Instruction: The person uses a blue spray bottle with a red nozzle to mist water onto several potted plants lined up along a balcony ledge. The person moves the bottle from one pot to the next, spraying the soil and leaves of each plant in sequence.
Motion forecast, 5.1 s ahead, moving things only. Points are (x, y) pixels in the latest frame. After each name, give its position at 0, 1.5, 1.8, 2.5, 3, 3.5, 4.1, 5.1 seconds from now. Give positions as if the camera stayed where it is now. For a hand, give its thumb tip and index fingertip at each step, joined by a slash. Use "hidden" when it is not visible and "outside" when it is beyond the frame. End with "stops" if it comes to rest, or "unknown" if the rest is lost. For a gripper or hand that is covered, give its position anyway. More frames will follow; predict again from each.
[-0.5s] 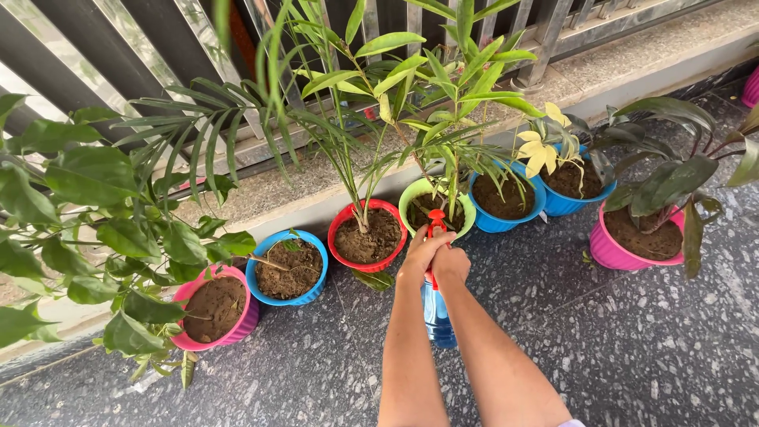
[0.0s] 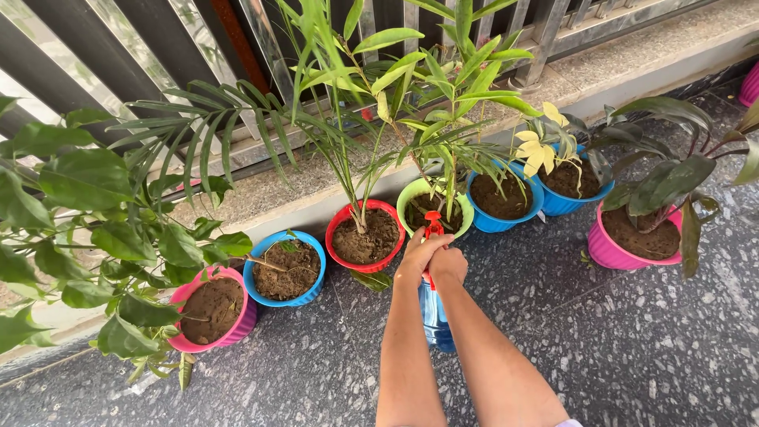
left hand: (451, 237)/(422, 228) (451, 237)/(422, 227) (449, 240)/(422, 227) (452, 242)/(425, 227) (459, 239)/(438, 225) stops

